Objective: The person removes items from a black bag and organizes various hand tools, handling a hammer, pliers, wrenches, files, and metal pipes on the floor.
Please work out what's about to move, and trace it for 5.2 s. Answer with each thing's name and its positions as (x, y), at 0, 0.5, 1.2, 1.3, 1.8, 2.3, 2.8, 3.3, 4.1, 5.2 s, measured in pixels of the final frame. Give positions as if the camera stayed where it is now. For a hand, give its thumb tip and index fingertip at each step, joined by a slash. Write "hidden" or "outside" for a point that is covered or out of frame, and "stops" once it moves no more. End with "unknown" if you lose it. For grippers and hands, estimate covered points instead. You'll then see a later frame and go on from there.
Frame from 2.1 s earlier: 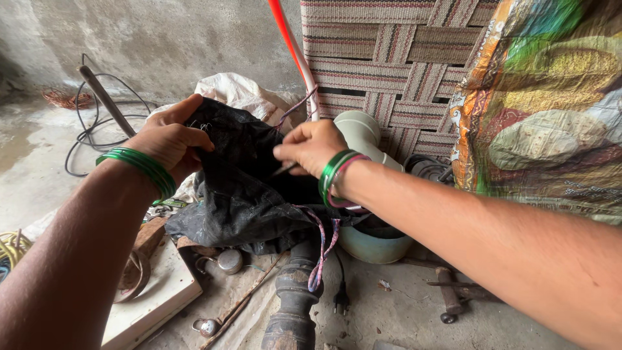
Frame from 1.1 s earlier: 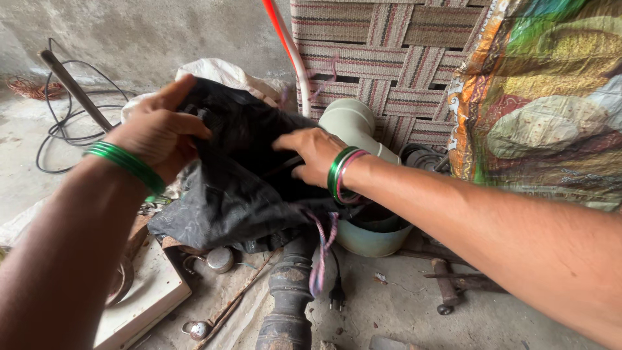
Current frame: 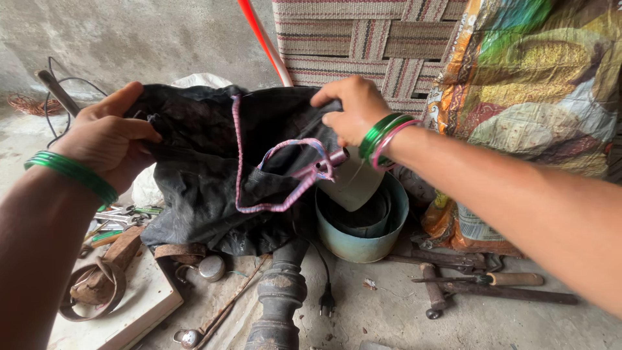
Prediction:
black drawstring bag: (233, 170) (228, 178) (232, 173) (232, 173) (239, 189) (227, 202) (235, 201) (235, 194) (226, 177) (223, 189)
left hand: (157, 135)/(145, 85) (164, 138)/(151, 89) (167, 133)/(151, 83) (174, 134)/(155, 82) (208, 160)/(203, 99) (202, 158)/(219, 121) (206, 154)/(206, 144) (197, 136)/(179, 134) (152, 125)/(152, 101) (182, 165)/(188, 133)
right hand: (332, 125)/(321, 110) (326, 192)/(311, 144) (323, 131)/(324, 124) (325, 128)/(326, 122) (360, 164)/(338, 142) (302, 174)/(305, 157) (346, 186)/(333, 178) (338, 184)/(328, 184) (328, 120)/(316, 118) (261, 200)/(251, 169)

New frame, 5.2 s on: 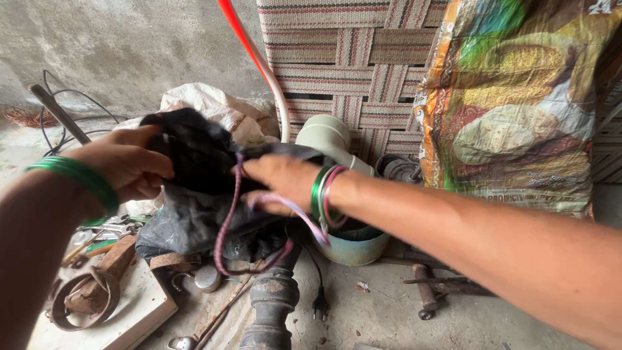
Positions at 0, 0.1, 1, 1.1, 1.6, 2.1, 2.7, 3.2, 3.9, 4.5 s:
black drawstring bag: (216, 194) (213, 196) (215, 188) (213, 186) (218, 187) (223, 194) (205, 182) (245, 199) stops
left hand: (170, 173)/(177, 141) (164, 167)/(172, 142) (153, 149)/(139, 137) (152, 150)/(144, 139) (183, 185)/(165, 126) (202, 190)/(194, 135) (308, 159)/(310, 134) (394, 201)/(408, 187) (393, 262)/(401, 231) (407, 315)/(392, 257)
right hand: (250, 206)/(240, 175) (240, 230)/(222, 204) (304, 163)/(289, 164) (300, 153)/(284, 154) (274, 168)/(272, 109) (296, 174)/(287, 136) (349, 163)/(347, 154) (403, 215)/(402, 207) (426, 270)/(416, 258) (440, 298)/(409, 260)

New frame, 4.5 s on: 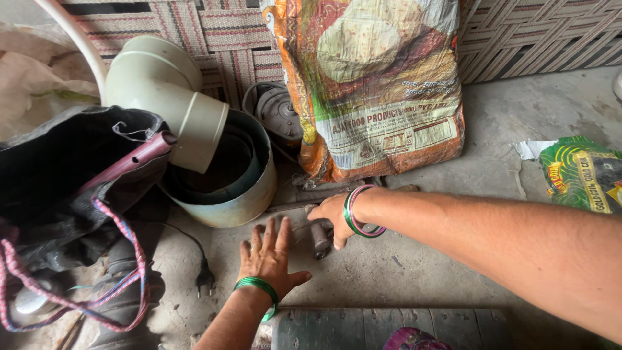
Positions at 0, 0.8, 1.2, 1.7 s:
metal file with wooden handle: (374, 199) (360, 205) (359, 215) (352, 212)
left hand: (309, 279)/(287, 220) (307, 298)/(310, 245) (311, 282)/(302, 241) (313, 242)/(292, 243)
right hand: (342, 249)/(310, 215) (341, 249)/(304, 216) (345, 231)/(337, 219) (347, 244)/(330, 216)

